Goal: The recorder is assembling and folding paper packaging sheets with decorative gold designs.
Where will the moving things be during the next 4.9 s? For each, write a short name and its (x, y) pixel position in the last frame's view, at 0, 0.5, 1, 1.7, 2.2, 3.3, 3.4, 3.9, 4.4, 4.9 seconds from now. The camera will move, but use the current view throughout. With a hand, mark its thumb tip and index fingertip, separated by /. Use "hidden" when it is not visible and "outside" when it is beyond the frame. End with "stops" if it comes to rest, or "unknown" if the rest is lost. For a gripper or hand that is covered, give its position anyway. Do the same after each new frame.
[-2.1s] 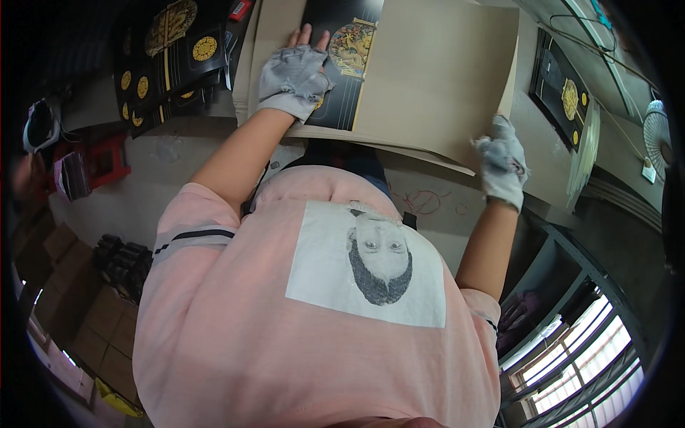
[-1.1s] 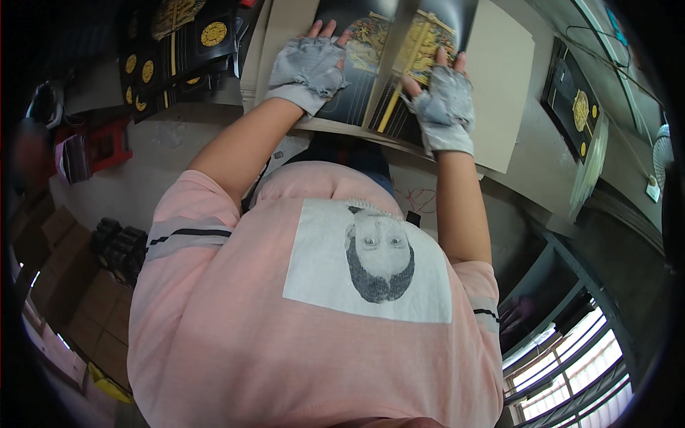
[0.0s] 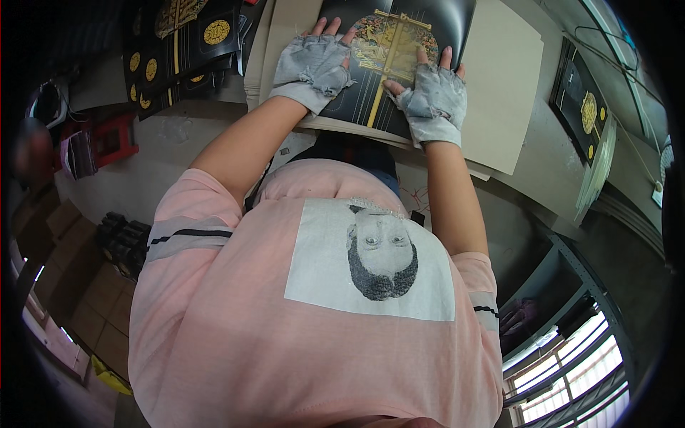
left hand: (341, 58)/(351, 29) (358, 69)/(373, 43) (364, 77)/(375, 47) (365, 80)/(375, 51) (364, 76)/(378, 51) outside outside outside (390, 4)/(382, 3) (381, 73)/(397, 43)
right hand: (389, 84)/(422, 48) (390, 82)/(422, 47) (389, 79)/(422, 46) (386, 85)/(413, 54) (364, 129)/(365, 111) (368, 127)/(369, 113) (366, 127)/(366, 113) (369, 128)/(368, 116) (369, 127)/(375, 108) (369, 127)/(378, 109)

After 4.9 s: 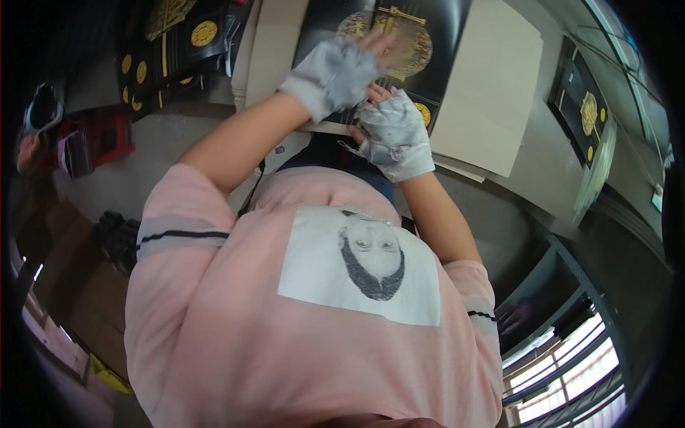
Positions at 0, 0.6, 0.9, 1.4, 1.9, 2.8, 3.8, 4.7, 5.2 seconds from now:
black packaging sheet with gold dragon emblem: (383, 47) (381, 45) (383, 39) (385, 39) (383, 39) (380, 36) (376, 31) (377, 38) hidden
left hand: (370, 71)/(386, 40) (350, 123)/(362, 87) (346, 130)/(358, 94) (341, 130)/(355, 94) (344, 123)/(359, 88) (347, 134)/(359, 98) (349, 135)/(360, 100) (362, 135)/(388, 94) (211, 29)/outside
right hand: (357, 127)/(366, 108) (372, 133)/(375, 104) (382, 114)/(376, 74) (414, 2)/outside (353, 164)/(374, 122) (420, 13)/outside outside (433, 97)/(433, 93) outside

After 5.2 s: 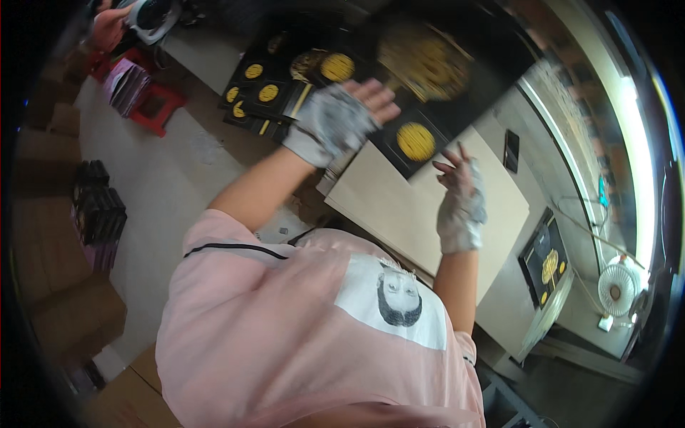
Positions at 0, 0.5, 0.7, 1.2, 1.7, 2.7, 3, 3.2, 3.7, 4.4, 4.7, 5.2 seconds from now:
black packaging sheet with gold dragon emblem: (426, 59) (321, 71) (326, 66) stops
black packaging sheet with gold dragon emblem: (412, 203) (412, 203) (412, 203) (447, 188) (450, 187) (454, 189) (451, 189) (454, 197) (458, 200) (457, 199) (453, 209) (453, 213)
stack of tan-backed paper sheets: (423, 203) (423, 203) (423, 203) (436, 193) (437, 191) (426, 206) stops
left hand: (366, 125)/(393, 109) (292, 120)/(310, 102) (337, 150)/(350, 130) (350, 164)/(345, 145) (369, 138)/(357, 112) (361, 156)/(352, 127) (355, 117)/(350, 118) (383, 137)/(384, 101) (434, 194)/(451, 168) (415, 213)/(437, 191) (396, 227)/(417, 207) unknown
right hand: (462, 168)/(460, 155) (454, 234)/(473, 233) (456, 234)/(474, 234) (481, 272)/(484, 284) (473, 260)/(477, 274) (447, 224)/(468, 221) (447, 223)/(468, 220) (448, 224)/(469, 222) (454, 219)/(463, 219) (426, 200)/(423, 208) (425, 197)/(423, 202) (434, 199)/(426, 205)

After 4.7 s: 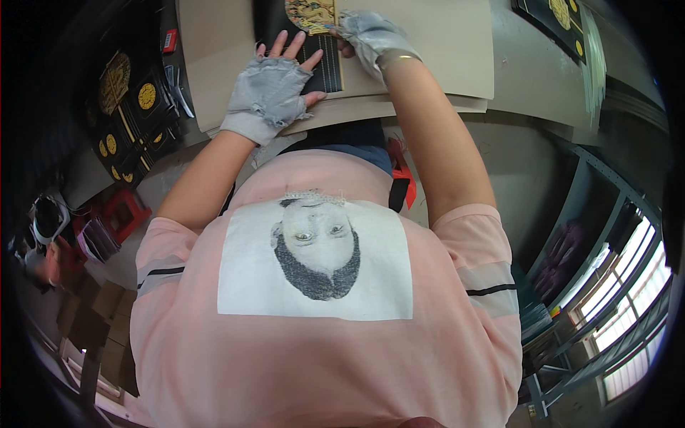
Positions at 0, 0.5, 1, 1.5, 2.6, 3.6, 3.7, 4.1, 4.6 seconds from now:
black packaging sheet with gold dragon emblem: (340, 17) (325, 20) (324, 20) (332, 18) (338, 14) (349, 2) (346, 2) (346, 5) (341, 8)
right hand: (325, 28)/(332, 33) (328, 24)/(332, 35) (328, 24)/(331, 26) (336, 80)/(336, 94) (349, 85)/(360, 80) (315, 52)/(325, 18) (316, 53)/(327, 19) (315, 60)/(328, 25) (314, 74)/(328, 39)

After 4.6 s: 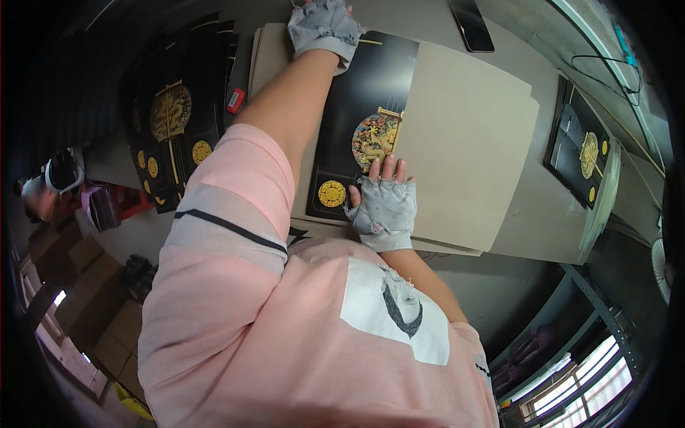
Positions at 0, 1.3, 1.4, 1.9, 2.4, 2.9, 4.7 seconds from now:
black packaging sheet with gold dragon emblem: (399, 135) (377, 120) (365, 118) (370, 118) (372, 136) (376, 140) (370, 136)
left hand: (360, 13)/outside (318, 113)/(301, 89) (300, 117)/(285, 88) (301, 114)/(284, 93) (326, 138)/(322, 107) (327, 140)/(324, 109) (327, 141)/(325, 111)
right hand: (355, 190)/(377, 161) (433, 182)/(460, 174) (475, 193)/(492, 197) (487, 186)/(504, 188) (464, 208)/(494, 179) (393, 187)/(430, 147) (357, 192)/(375, 147)

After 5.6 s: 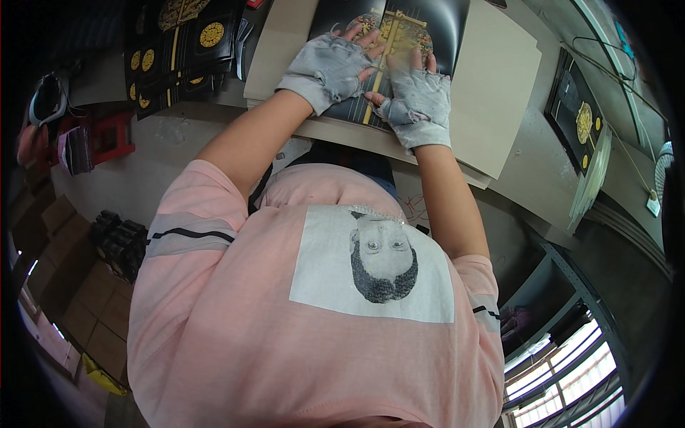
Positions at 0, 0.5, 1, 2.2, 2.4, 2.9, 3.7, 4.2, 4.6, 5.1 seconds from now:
left hand: (364, 65)/(377, 38) (366, 78)/(379, 52) (363, 102)/(370, 71) (357, 119)/(363, 86) (357, 117)/(363, 83) (359, 107)/(367, 74) (357, 107)/(366, 74) (360, 106)/(367, 73) (362, 109)/(368, 79) (360, 118)/(364, 88)
right hand: (369, 97)/(391, 57) (370, 98)/(392, 59) (371, 111)/(392, 64) outside outside (394, 129)/(417, 95) (427, 60)/(463, 50) (402, 115)/(434, 91) (418, 60)/(447, 38) outside

